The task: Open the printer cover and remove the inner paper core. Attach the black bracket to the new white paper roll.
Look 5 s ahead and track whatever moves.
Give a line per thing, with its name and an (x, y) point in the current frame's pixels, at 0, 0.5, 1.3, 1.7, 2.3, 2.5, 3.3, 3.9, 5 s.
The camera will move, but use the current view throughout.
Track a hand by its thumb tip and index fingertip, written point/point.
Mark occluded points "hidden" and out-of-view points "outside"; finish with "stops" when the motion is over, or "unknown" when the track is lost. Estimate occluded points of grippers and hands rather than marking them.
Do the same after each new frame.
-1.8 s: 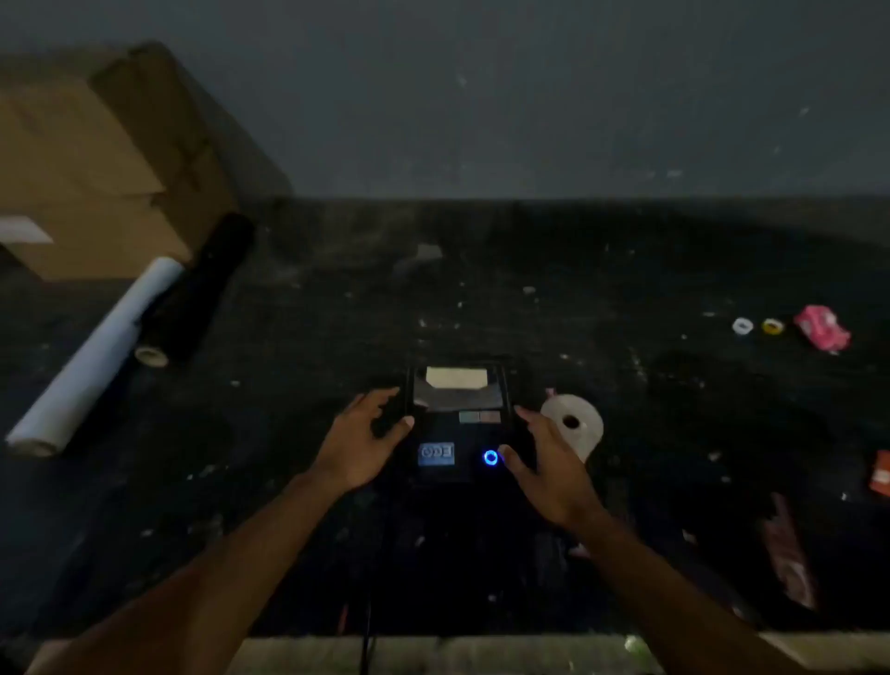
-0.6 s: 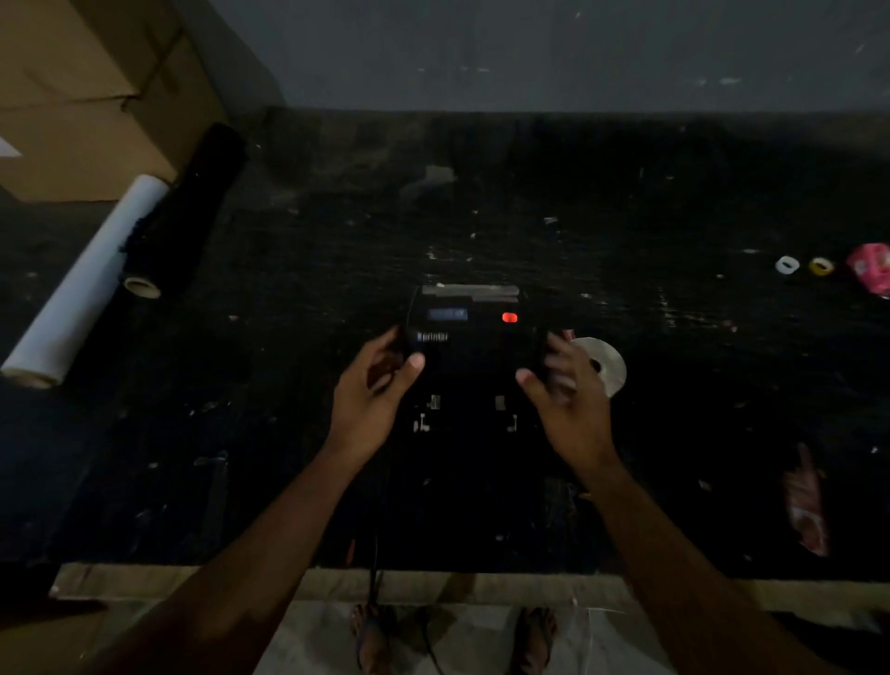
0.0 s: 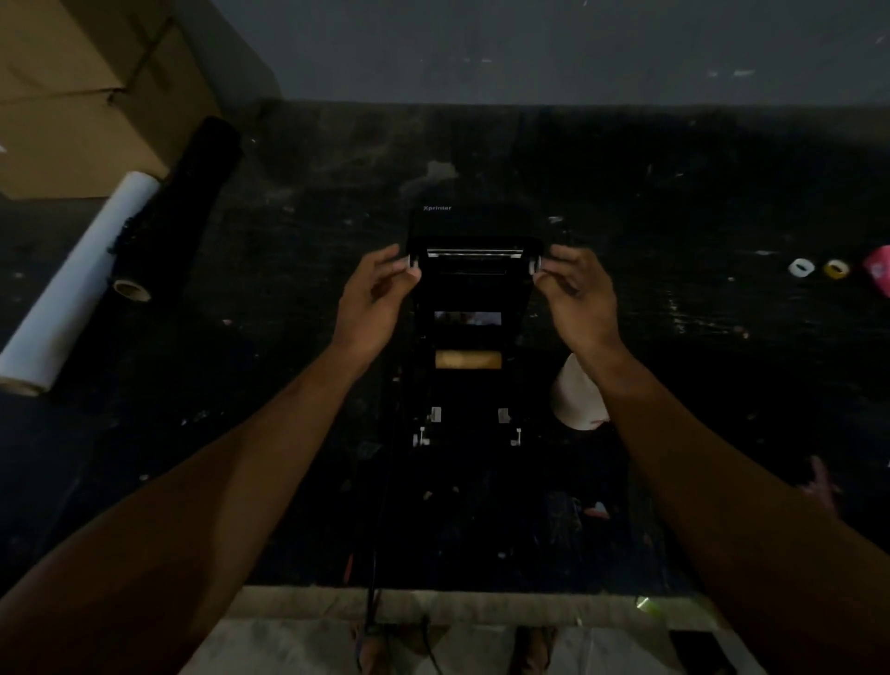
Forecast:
brown cardboard core: (469, 359) (468, 358) (520, 446) (568, 447) (627, 511) (624, 515) (625, 494) stops
white label paper roll: (578, 394) (578, 394) (578, 394) (578, 394) (578, 394) (578, 394) (578, 394) (595, 387) (585, 433)
black spindle rod: hidden (504, 360) (560, 457) (624, 468) (594, 472) (587, 478) hidden hidden hidden
black bracket end plate: hidden (511, 353) (562, 462) (652, 478) (704, 509) (677, 492) hidden hidden hidden
black bracket end plate: hidden (429, 353) (476, 427) (520, 423) (586, 473) (580, 480) hidden hidden hidden
small red tape strip: hidden hidden (605, 421) (605, 421) (605, 421) (605, 421) (605, 421) (606, 416) (606, 455)
left hand: (414, 272)/(402, 251) (435, 372)/(430, 346) (474, 425)/(472, 413) (524, 422)/(521, 410) (610, 474)/(595, 456) (605, 474)/(585, 463) (637, 447)/(616, 428) (620, 416)/(592, 378) (597, 427)/(568, 430)
right hand: (536, 275)/(551, 253) (501, 366)/(501, 341) (567, 461)/(568, 453) (663, 484)/(660, 480) (705, 493)/(705, 503) (665, 480)/(675, 478) (653, 484)/(656, 484) (655, 479)/(658, 483) (613, 447)/(623, 449)

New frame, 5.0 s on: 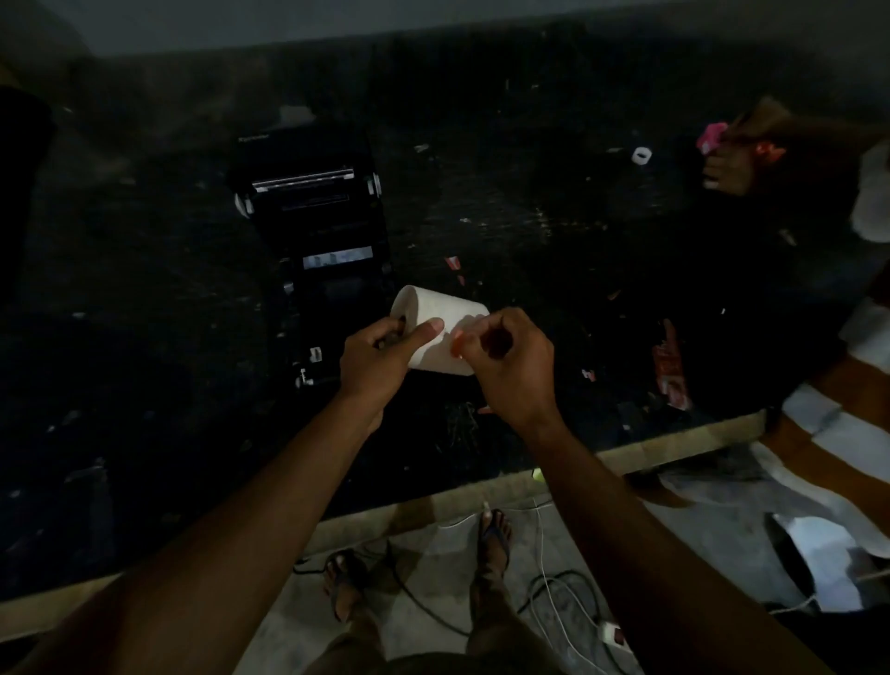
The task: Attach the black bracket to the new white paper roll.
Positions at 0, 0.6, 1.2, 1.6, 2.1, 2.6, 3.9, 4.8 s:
white label paper roll: (439, 331) (420, 343) (411, 356) (408, 354) (396, 337) (400, 345) (391, 365) (404, 350)
black spindle rod: hidden hidden hidden (538, 388) (492, 346) (473, 346) (450, 363) (467, 350)
black bracket end plate: hidden hidden hidden hidden hidden hidden (528, 354) (464, 348)
small red tape strip: (458, 345) (517, 387) (529, 372) stops
left hand: (442, 321)/(426, 333) (402, 333)/(397, 346) (387, 348)/(387, 344) (379, 348)/(381, 344) (360, 336)/(368, 334) (364, 337)/(372, 333) (353, 362)/(361, 352) (373, 347)/(372, 343)
right hand: (462, 336)/(472, 337) (510, 386)/(516, 391) (533, 374)/(545, 369) (526, 392)/(535, 380) (496, 362)/(502, 343) (487, 358)/(466, 327) (522, 362)/(540, 362) (472, 342)/(472, 336)

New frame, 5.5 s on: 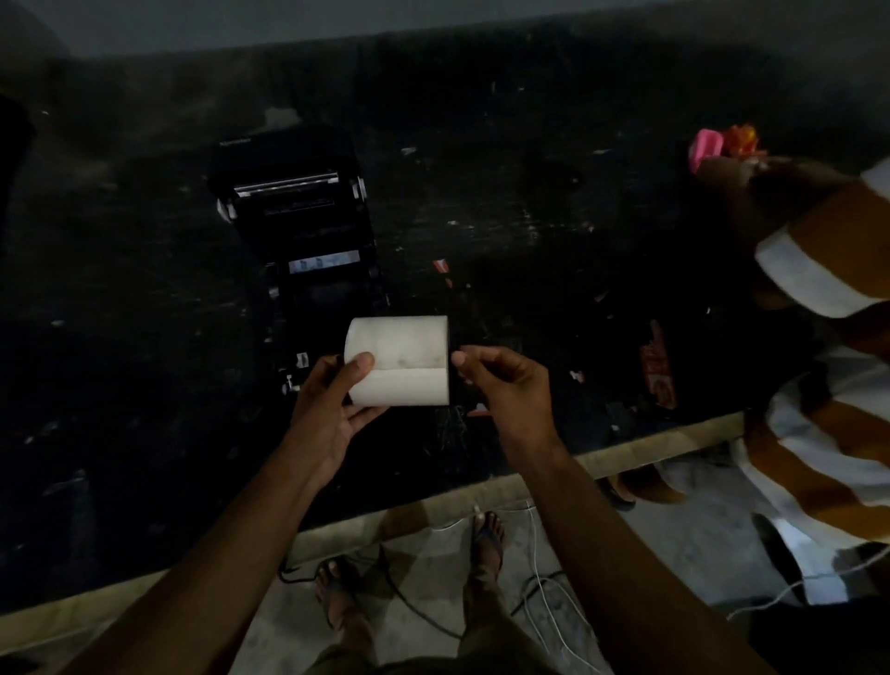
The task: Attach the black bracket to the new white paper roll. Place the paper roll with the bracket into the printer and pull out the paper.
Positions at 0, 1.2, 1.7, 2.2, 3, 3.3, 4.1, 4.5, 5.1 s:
white label paper roll: (398, 360) (516, 294) (519, 303) (519, 352) (474, 355) (460, 356) (397, 353) (328, 338) (321, 298)
black spindle rod: (455, 360) (472, 280) (471, 291) (472, 342) (411, 345) (397, 346) (456, 337) (390, 316) hidden
black bracket end plate: (453, 360) hidden hidden hidden hidden hidden (444, 334) (376, 313) (365, 287)
black bracket end plate: hidden (453, 414) (445, 405) (414, 359) (422, 343) (410, 344) (344, 370) (272, 358) (276, 308)
left hand: (367, 359)/(358, 363) (456, 420)/(456, 398) (444, 414)/(447, 399) (418, 375)/(413, 340) (402, 361)/(418, 313) (390, 359)/(402, 316) (354, 365)/(364, 366) (291, 368)/(293, 344) (294, 326)/(274, 304)
right hand: (458, 357)/(458, 351) (557, 289)/(539, 292) (562, 302)/(546, 304) (560, 346)/(546, 346) (512, 346)/(490, 346) (498, 346)/(484, 344) (415, 347)/(448, 339) (350, 334)/(380, 305) (350, 307)/(362, 285)

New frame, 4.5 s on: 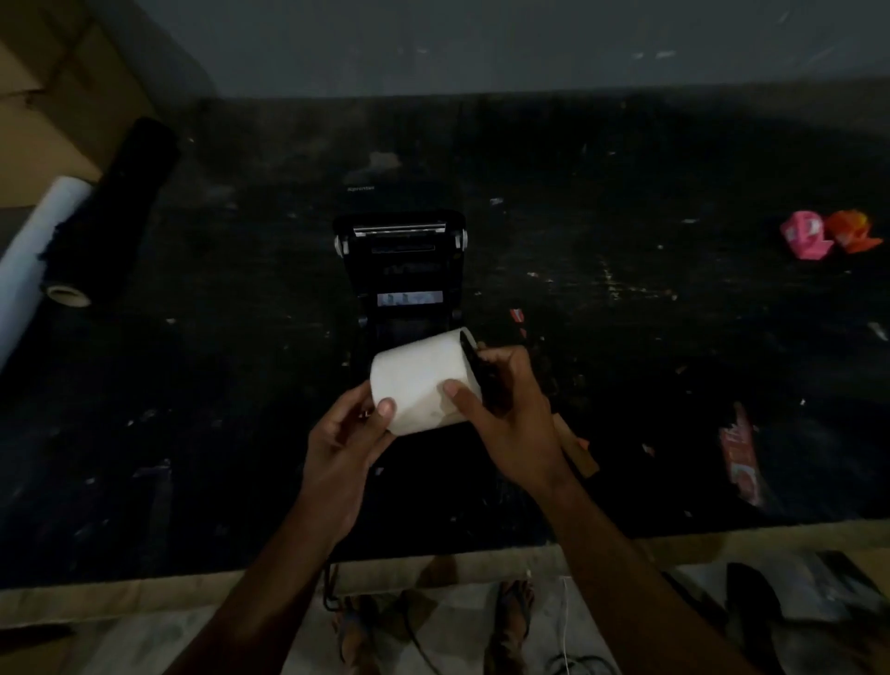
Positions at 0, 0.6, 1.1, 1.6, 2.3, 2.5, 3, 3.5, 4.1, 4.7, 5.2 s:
white label paper roll: (424, 381) (415, 340) stops
black bracket end plate: (473, 365) (454, 333) (448, 327) hidden hidden hidden hidden hidden hidden hidden hidden
black bracket end plate: (371, 392) (370, 340) (373, 334) hidden hidden hidden hidden hidden hidden hidden hidden
left hand: (387, 405)/(387, 380) (384, 360)/(368, 336) (387, 348)/(370, 327) (389, 357)/(375, 343) (384, 364)/(377, 362) (387, 369)/(378, 368) (387, 376)/(382, 373) (390, 371)/(384, 370) (388, 382)/(374, 375) (393, 409)/(395, 397) (395, 425)/(403, 391)
right hand: (451, 383)/(477, 357) (439, 351)/(452, 330) (438, 343)/(449, 324) (448, 354)/(447, 347) (442, 364)/(447, 361) (440, 368)/(446, 364) (440, 378)/(456, 371) (446, 372)/(456, 370) (443, 386)/(464, 370) (415, 413)/(421, 396) (423, 419)/(426, 407)

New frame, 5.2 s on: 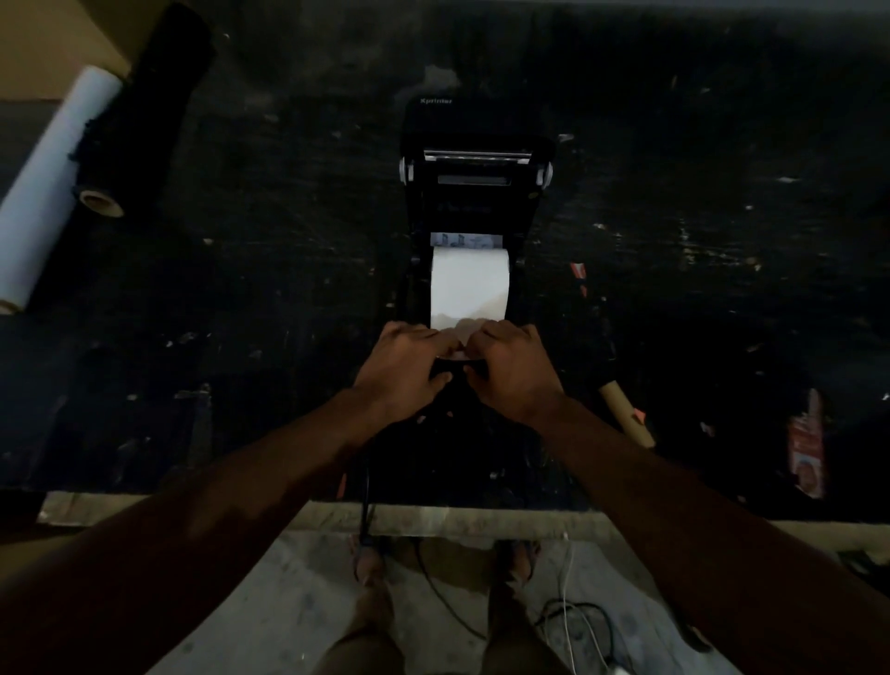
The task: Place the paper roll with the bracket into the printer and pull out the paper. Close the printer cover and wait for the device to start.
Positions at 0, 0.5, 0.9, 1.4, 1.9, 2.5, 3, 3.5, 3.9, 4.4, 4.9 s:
black printer cover: (476, 156) (476, 156) (476, 156) (478, 157) (473, 256) (469, 300) stops
left hand: (446, 376)/(457, 341) (437, 370)/(457, 361) (445, 410)/(458, 401) (413, 116)/(412, 150) (412, 285)/(398, 266) (417, 364)/(398, 327) (415, 364)/(398, 329) (415, 364)/(395, 317) stops
right hand: (477, 373)/(480, 360) (501, 380)/(493, 369) (492, 422)/(487, 405) (542, 108)/(536, 157) (542, 289)/(550, 295) (523, 369)/(540, 355) (524, 368)/(540, 356) (528, 370)/(546, 330) stops

